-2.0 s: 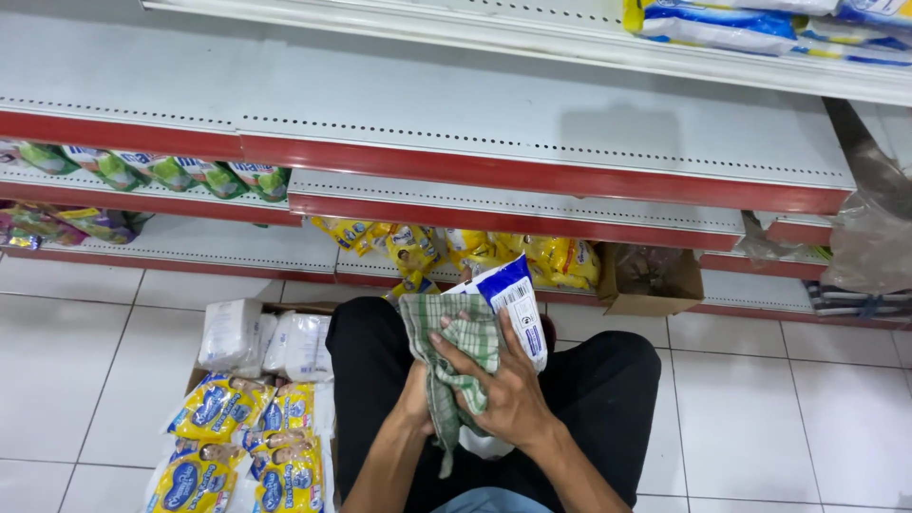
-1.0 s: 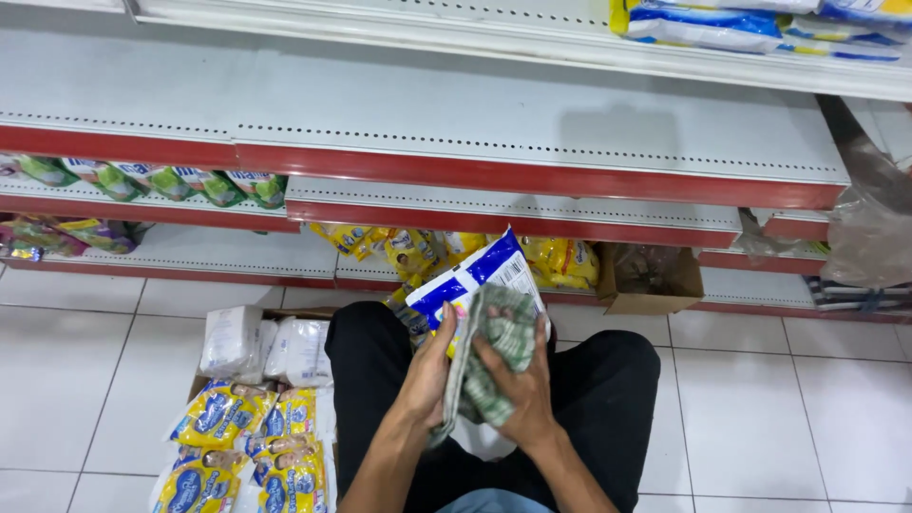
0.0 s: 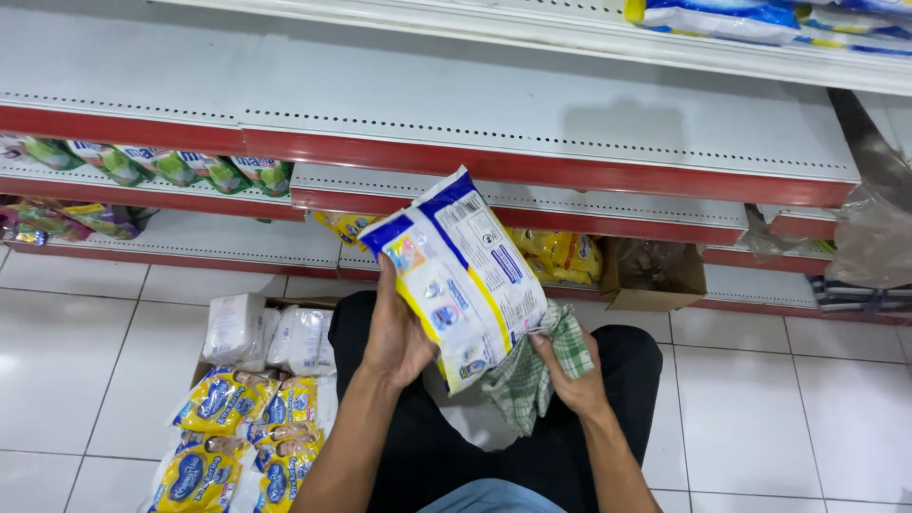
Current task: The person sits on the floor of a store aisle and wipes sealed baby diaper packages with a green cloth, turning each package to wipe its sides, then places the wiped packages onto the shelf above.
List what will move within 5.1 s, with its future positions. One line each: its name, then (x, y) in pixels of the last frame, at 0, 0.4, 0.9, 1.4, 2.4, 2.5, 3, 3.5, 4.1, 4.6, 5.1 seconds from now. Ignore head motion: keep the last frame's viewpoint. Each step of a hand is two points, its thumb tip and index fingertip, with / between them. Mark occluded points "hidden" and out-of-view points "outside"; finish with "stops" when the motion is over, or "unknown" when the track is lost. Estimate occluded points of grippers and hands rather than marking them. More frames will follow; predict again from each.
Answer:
green checked cloth: (539, 363) (597, 326) (522, 307) (496, 306) (568, 330) (567, 332) (489, 309) (526, 299) (541, 320) (580, 332) (552, 347)
strip of yellow, white and blue diaper packs: (456, 282) (456, 276) (437, 275) (426, 254) (458, 279) (463, 297) (458, 331) (477, 331) (477, 340) (457, 302) (476, 319)
left hand: (389, 261)/(453, 247) (439, 301)/(479, 289) (440, 313)/(486, 293) (426, 302)/(481, 284) (440, 344)/(470, 334) (472, 365)/(489, 346) (425, 318)/(483, 298) (427, 321)/(495, 313) (401, 323)/(484, 314) (414, 312)/(446, 297) (411, 295)/(464, 294)
right hand: (531, 339)/(530, 329) (607, 309)/(607, 298) (502, 323)/(510, 283) (465, 343)/(475, 290) (552, 314)/(552, 298) (551, 313)/(552, 295) (470, 345)/(469, 298) (509, 313)/(509, 283) (538, 302)/(532, 295) (568, 322)/(566, 305) (519, 334)/(526, 317)

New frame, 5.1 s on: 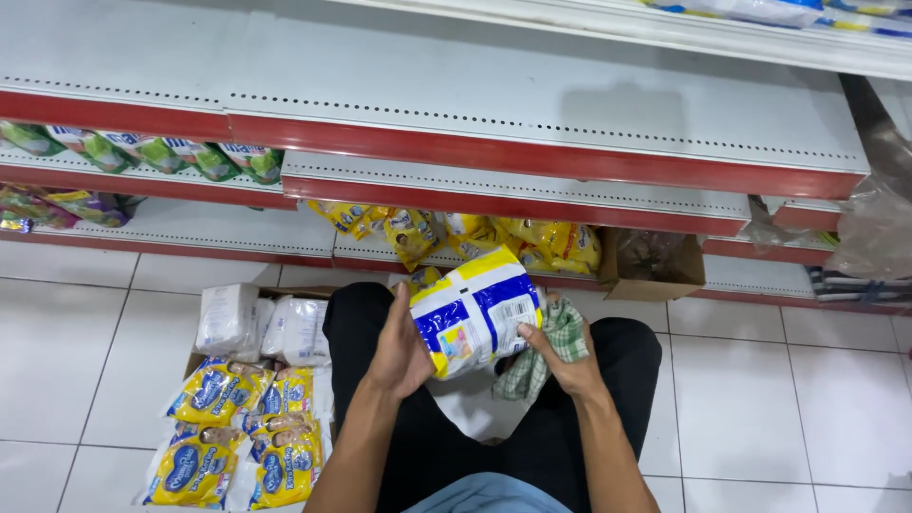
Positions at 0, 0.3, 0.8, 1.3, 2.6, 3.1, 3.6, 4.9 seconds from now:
green checked cloth: (553, 342) (577, 316) (530, 292) (476, 313) (519, 330) (546, 325) (538, 303) (536, 325)
strip of yellow, white and blue diaper packs: (476, 313) (487, 316) (480, 325) (516, 299) (471, 286) (464, 288) (475, 306) (460, 293)
left hand: (409, 291)/(464, 288) (462, 317)/(486, 309) (461, 324)/(501, 313) (437, 310)/(491, 301) (439, 288)/(482, 275) (413, 271)/(467, 254) (460, 303)/(497, 296) (415, 296)/(461, 282)
right hand: (520, 329)/(527, 312) (567, 301)/(565, 290) (521, 301)/(520, 267) (462, 346)/(467, 295) (504, 347)/(516, 310) (530, 317)/(520, 302) (517, 309)/(532, 284) (523, 308)/(519, 296)

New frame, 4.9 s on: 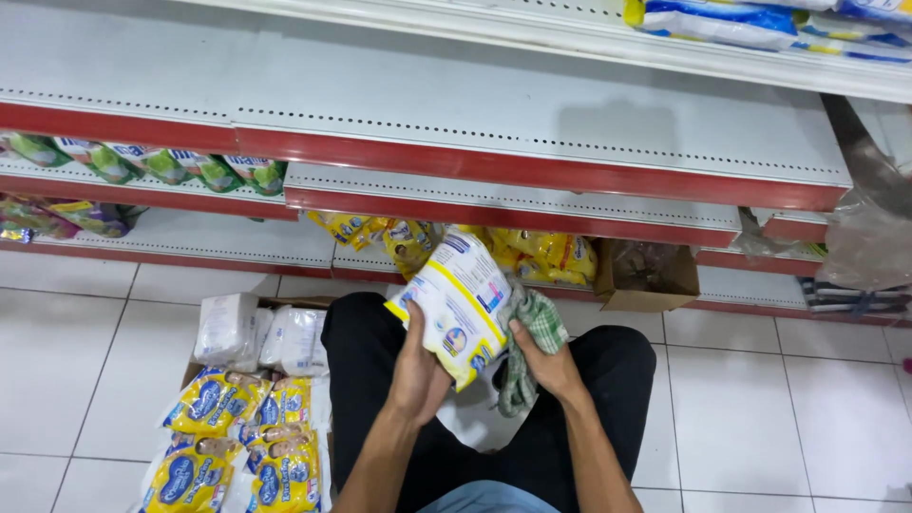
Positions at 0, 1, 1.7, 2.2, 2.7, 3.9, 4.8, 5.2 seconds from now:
green checked cloth: (530, 335) (492, 304) (523, 306) (530, 317) (570, 340) (495, 305) (527, 342) (522, 313)
strip of yellow, white and blue diaper packs: (456, 304) (458, 325) (463, 299) (463, 306) (475, 310) (456, 305) (458, 312) (461, 288)
left hand: (412, 306)/(456, 292) (423, 328)/(482, 313) (422, 324)/(490, 309) (419, 323)/(487, 309) (441, 313)/(476, 305) (451, 323)/(476, 307) (401, 291)/(446, 274) (448, 308)/(492, 295)
right hand: (518, 319)/(514, 307) (474, 336)/(482, 286) (513, 316)/(524, 278) (518, 308)/(524, 286) (564, 322)/(560, 311) (469, 331)/(478, 280) (519, 337)/(519, 319) (504, 317)/(527, 276)

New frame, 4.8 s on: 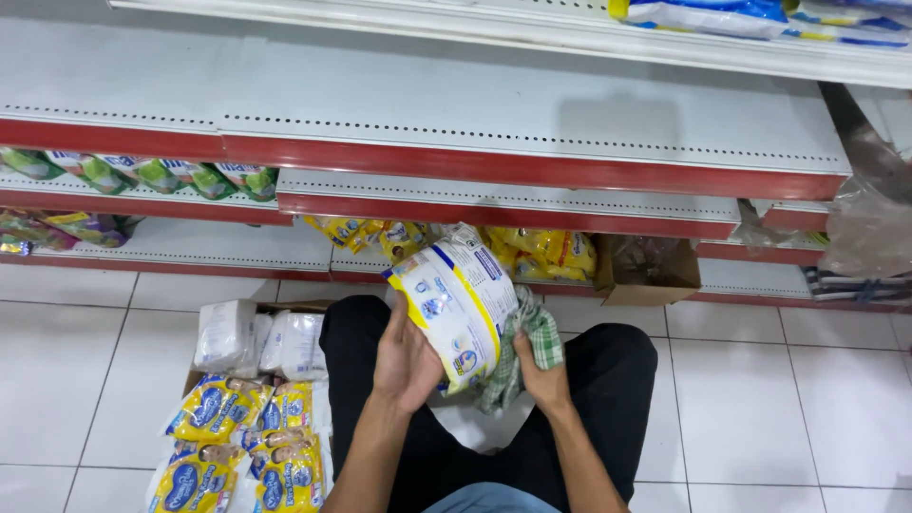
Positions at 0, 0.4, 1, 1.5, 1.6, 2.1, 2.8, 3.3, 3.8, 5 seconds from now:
green checked cloth: (527, 339) (520, 312) (478, 326) (537, 332) (539, 349) (564, 317) (474, 312) (525, 310) (484, 283) (463, 318)
strip of yellow, white and blue diaper packs: (456, 311) (457, 287) (442, 276) (450, 296) (444, 294) (488, 324) (443, 332) (457, 312) (436, 332) (471, 275)
left hand: (396, 292)/(442, 272) (445, 308)/(490, 292) (423, 316)/(470, 294) (397, 301)/(452, 278) (380, 290)/(439, 267) (459, 327)/(483, 321) (434, 328)/(466, 311) (433, 347)/(456, 321) (406, 330)/(460, 296) (410, 302)/(470, 285)
right hand: (518, 334)/(518, 315) (502, 316)/(524, 274) (457, 355)/(480, 298) (512, 323)/(514, 303) (514, 343)/(516, 324) (541, 305)/(547, 290) (450, 357)/(469, 295) (536, 309)/(524, 290) (450, 336)/(471, 270) (444, 351)/(446, 308)

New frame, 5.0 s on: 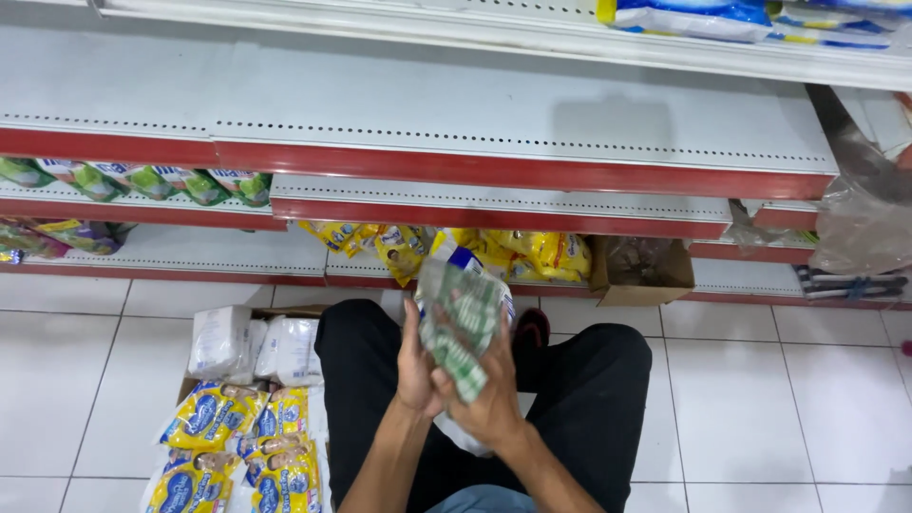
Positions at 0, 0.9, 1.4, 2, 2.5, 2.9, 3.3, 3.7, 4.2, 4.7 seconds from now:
green checked cloth: (459, 321) (540, 306) (534, 320) (452, 351) (474, 358) (563, 340) (567, 336) (480, 336) (509, 300) (568, 338)
strip of yellow, white and blue diaper packs: (467, 278) (473, 314) (453, 304) (479, 287) (483, 289) (476, 307) (493, 329) (518, 303) (470, 331) (481, 323)
left hand: (406, 304)/(466, 287) (460, 320)/(488, 306) (409, 302)/(453, 280) (386, 307)/(457, 287) (431, 310)/(478, 303) (416, 287)/(463, 271) (436, 318)/(493, 311) (440, 328)/(497, 317) (422, 330)/(495, 317) (430, 323)/(469, 309)
right hand: (441, 354)/(443, 311) (505, 317)/(516, 293) (510, 338)/(514, 309) (424, 405)/(425, 345) (444, 405)/(447, 349) (547, 330)/(538, 314) (551, 315)/(549, 302) (461, 373)/(469, 317) (489, 317)/(492, 281) (544, 322)/(540, 311)

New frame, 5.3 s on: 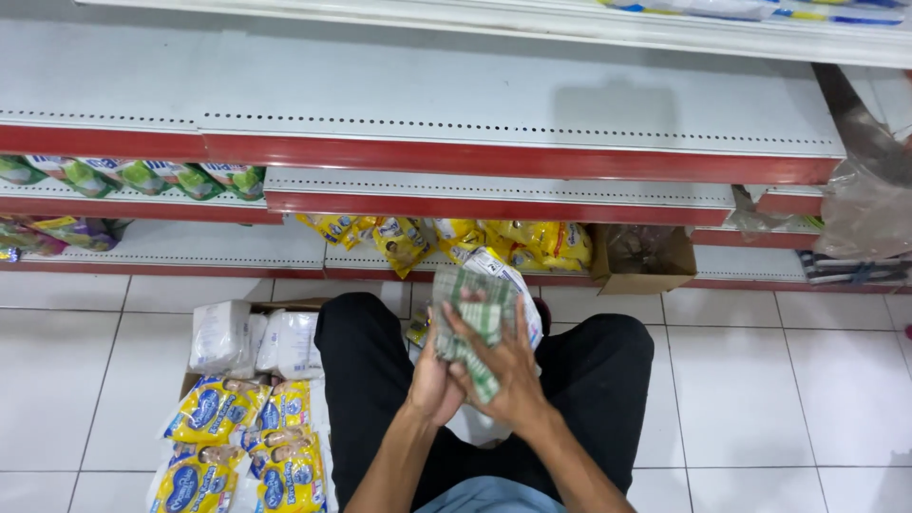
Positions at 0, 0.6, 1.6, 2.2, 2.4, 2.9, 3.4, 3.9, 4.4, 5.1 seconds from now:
green checked cloth: (473, 321) (542, 307) (523, 304) (550, 338) (560, 294) (534, 321) (503, 295) (524, 312) (540, 329) (472, 349)
strip of yellow, white and blue diaper packs: (492, 282) (471, 308) (453, 302) (456, 296) (474, 308) (460, 316) (457, 299) (469, 314) (476, 340) (456, 289)
left hand: (433, 313)/(477, 298) (412, 300)/(465, 277) (416, 306)/(464, 284) (386, 285)/(447, 265) (400, 292)/(463, 280) (408, 309)/(463, 301) (435, 315)/(473, 292) (431, 317)/(475, 302) (439, 325)/(476, 311) (422, 305)/(476, 293)
right hand: (455, 355)/(454, 300) (519, 303)/(515, 292) (504, 306)/(502, 283) (527, 330)/(524, 319) (555, 301)/(547, 291) (521, 318)/(516, 303) (471, 308)/(487, 255) (508, 290)/(499, 283) (523, 302)/(520, 301) (446, 375)/(450, 327)

